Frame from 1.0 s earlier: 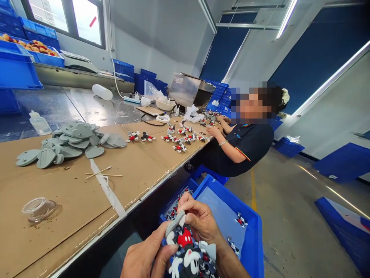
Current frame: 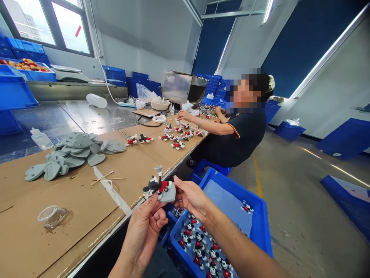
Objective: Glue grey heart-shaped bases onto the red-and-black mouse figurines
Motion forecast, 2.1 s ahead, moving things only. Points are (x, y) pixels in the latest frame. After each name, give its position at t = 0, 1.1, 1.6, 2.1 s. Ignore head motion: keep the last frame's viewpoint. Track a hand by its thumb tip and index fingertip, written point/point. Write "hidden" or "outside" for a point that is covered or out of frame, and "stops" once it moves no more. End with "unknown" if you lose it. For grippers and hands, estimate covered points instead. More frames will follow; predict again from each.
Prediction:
mouse figurine with grey heart base: (160, 188) (183, 187) (176, 187) (176, 180)
left hand: (158, 193)/(163, 189) (176, 200)/(174, 199) (169, 185)/(170, 190) (169, 180)/(173, 183)
right hand: (173, 175)/(166, 189) (178, 187)/(178, 191) (173, 183)/(174, 188) (176, 172)/(174, 181)

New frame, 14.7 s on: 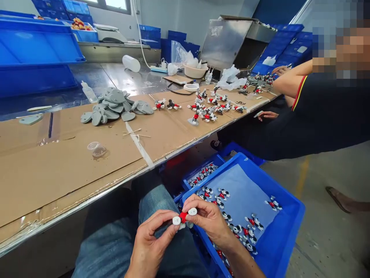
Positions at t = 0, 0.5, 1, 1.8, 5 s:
red-and-black mouse figurine: (184, 219) (181, 219) (181, 221) (181, 223) (168, 129)
left hand: (179, 224)/(181, 219) (178, 222)/(178, 219) (182, 231)/(186, 209) (158, 220)/(165, 203) (51, 135)/(59, 140)
right hand: (185, 215)/(183, 212) (180, 216)/(180, 213) (179, 212)/(180, 220) (181, 220)/(182, 219) (166, 121)/(166, 120)

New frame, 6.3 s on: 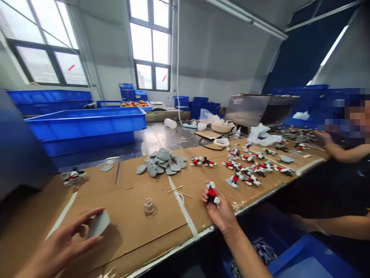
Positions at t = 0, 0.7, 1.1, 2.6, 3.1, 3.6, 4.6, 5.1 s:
red-and-black mouse figurine: (212, 195) (208, 195) (208, 193) (202, 241) (192, 247) (177, 266) hidden hidden
grey heart-shaped base: (99, 225) (123, 230) (102, 224) hidden hidden (120, 234) stops
left hand: (100, 238)/(102, 214) (121, 247)/(124, 223) (103, 217)/(112, 217) unknown
right hand: (210, 189)/(208, 185) (203, 188)/(205, 185) (203, 187)/(205, 185) (198, 221)/(187, 214) (199, 245)/(184, 234) (194, 249)/(181, 246) (181, 192)/(176, 194) (179, 191)/(178, 195)

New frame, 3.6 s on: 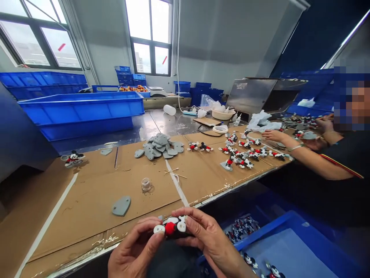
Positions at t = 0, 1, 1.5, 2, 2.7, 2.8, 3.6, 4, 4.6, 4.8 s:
red-and-black mouse figurine: (170, 228) hidden hidden (84, 214) (83, 212) (86, 212) (83, 208) stops
right hand: (185, 215)/(175, 213) (177, 172)/(173, 173) (177, 172)/(175, 175) (174, 167)/(175, 168) stops

